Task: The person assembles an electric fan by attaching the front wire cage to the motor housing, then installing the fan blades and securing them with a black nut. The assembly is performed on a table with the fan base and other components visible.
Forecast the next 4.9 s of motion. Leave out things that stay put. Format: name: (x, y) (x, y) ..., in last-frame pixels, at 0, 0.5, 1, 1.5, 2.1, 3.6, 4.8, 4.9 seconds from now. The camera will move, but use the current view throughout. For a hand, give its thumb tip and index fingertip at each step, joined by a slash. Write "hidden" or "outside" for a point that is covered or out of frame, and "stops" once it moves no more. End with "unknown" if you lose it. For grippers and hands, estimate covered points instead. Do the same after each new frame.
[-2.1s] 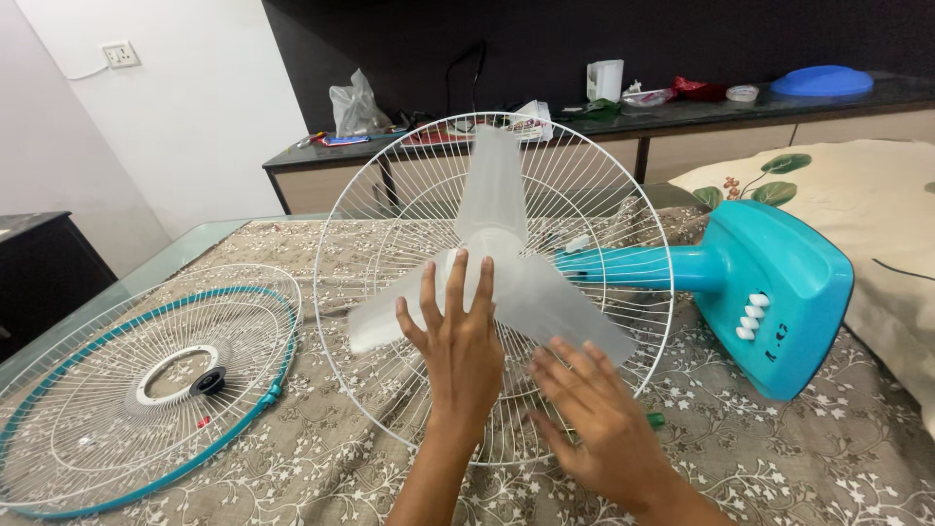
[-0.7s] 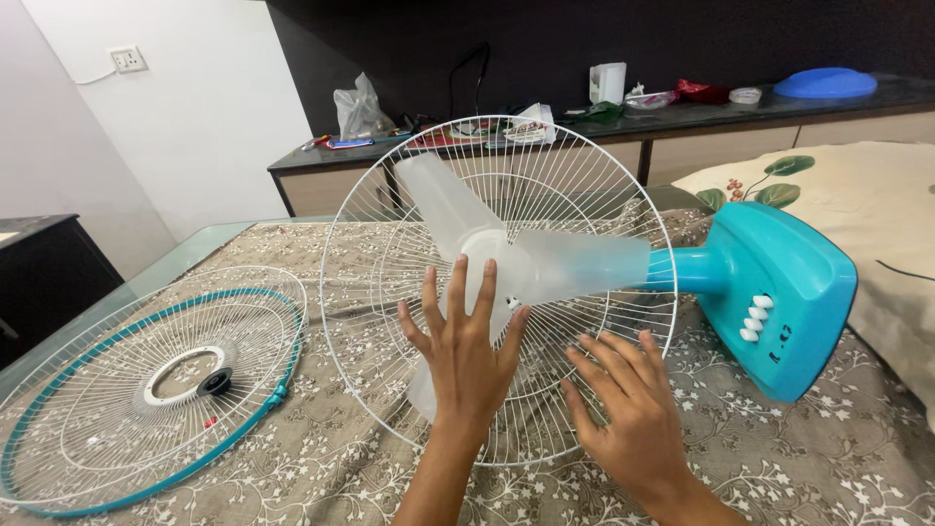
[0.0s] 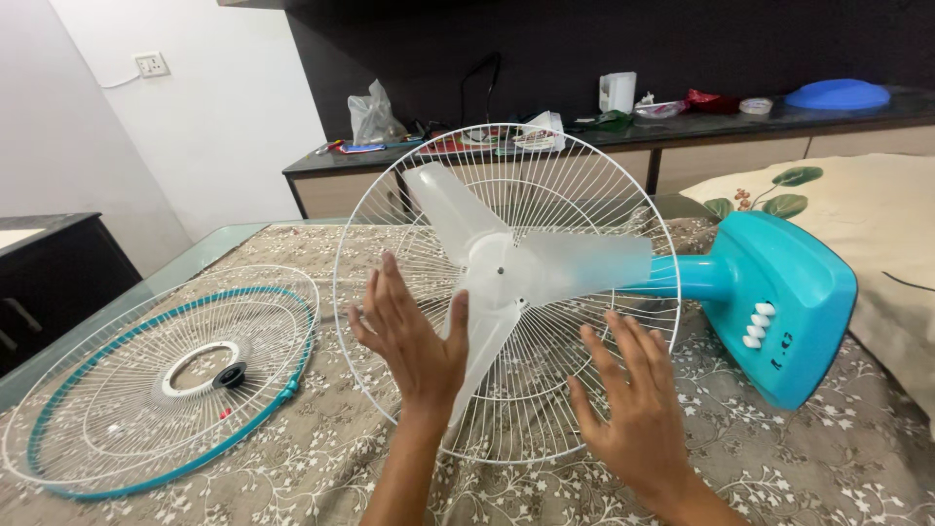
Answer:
black plastic fan nut: (231, 376) (224, 378) (219, 380) (283, 312) (494, 341) (505, 279) (481, 257) (478, 258)
left hand: (466, 292)/(391, 256) (287, 344)/(253, 323) (218, 385)/(230, 375) (291, 318)/(287, 315) (502, 345)/(496, 335) (447, 339)/(427, 294) (495, 356)/(481, 313) (494, 356)/(480, 313)
right hand: (571, 383)/(588, 330) (560, 391)/(580, 328) (565, 392)/(585, 332) (567, 396)/(583, 337) (563, 388)/(577, 337) (541, 305)/(541, 264) (495, 279)/(492, 249) (493, 278)/(489, 247)

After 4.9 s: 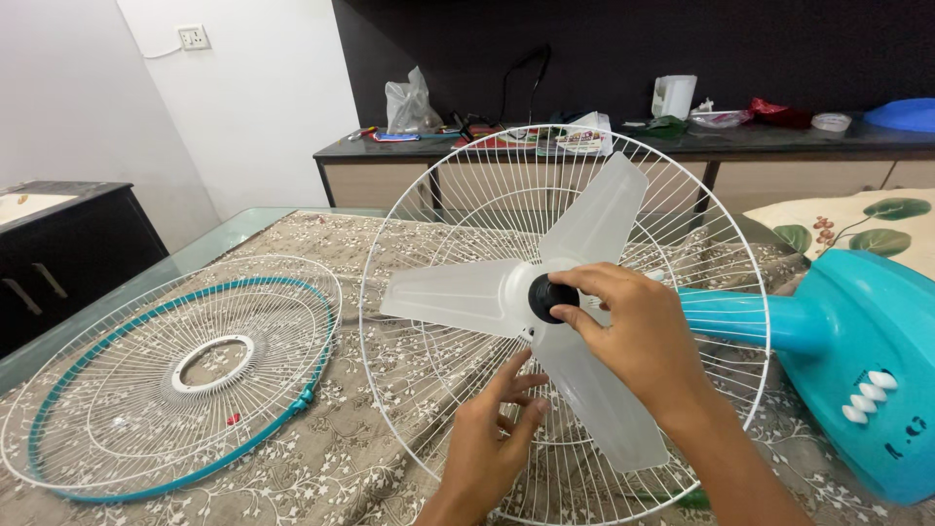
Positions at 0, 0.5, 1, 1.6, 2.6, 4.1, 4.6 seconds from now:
left hand: (544, 403)/(529, 346) (545, 403)/(523, 342) (550, 413)/(527, 340) (554, 417)/(528, 340) (558, 419)/(532, 341) (534, 273)/(544, 284) (527, 266)/(547, 279)
right hand: (554, 313)/(552, 274) (547, 319)/(565, 281) (541, 323)/(561, 264) (552, 322)/(561, 280) (556, 314)/(558, 284) (567, 304)/(550, 281) (574, 295)/(575, 284)

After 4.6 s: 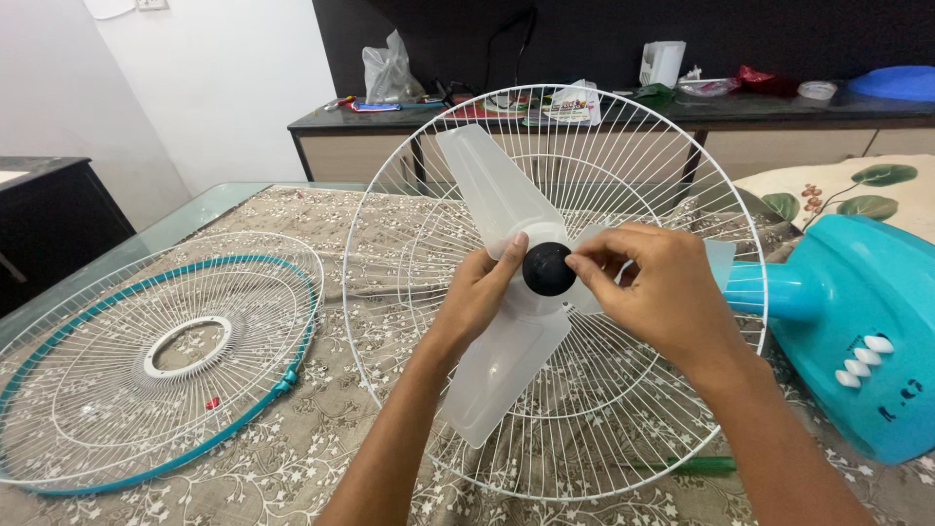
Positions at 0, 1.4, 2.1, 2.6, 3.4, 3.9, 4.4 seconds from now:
black plastic fan nut: (548, 269) (524, 456) (544, 247) (557, 262) (553, 266) stops
left hand: (522, 238)/(542, 251) (550, 274)/(548, 259) (543, 262)/(544, 238) (554, 281)/(542, 270) (542, 272)/(526, 248) (548, 283)/(557, 251) (548, 281)/(550, 224)
right hand: (573, 267)/(574, 256) (552, 440)/(534, 433) (577, 273)/(567, 238) (571, 283)/(564, 243) (560, 290)/(555, 248) (543, 290)/(572, 279) (560, 297)/(556, 251)

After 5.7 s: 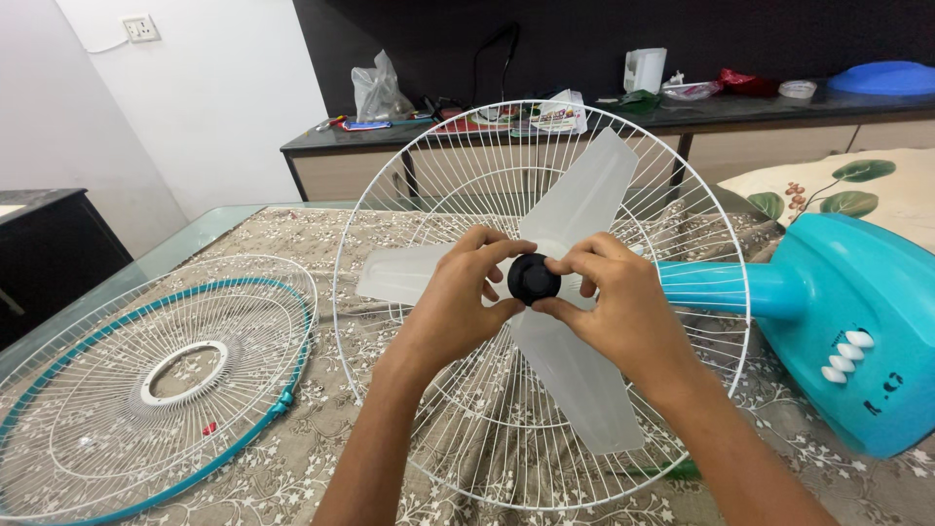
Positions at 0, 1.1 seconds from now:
left hand: (525, 312)/(539, 248) (507, 290)/(536, 248)

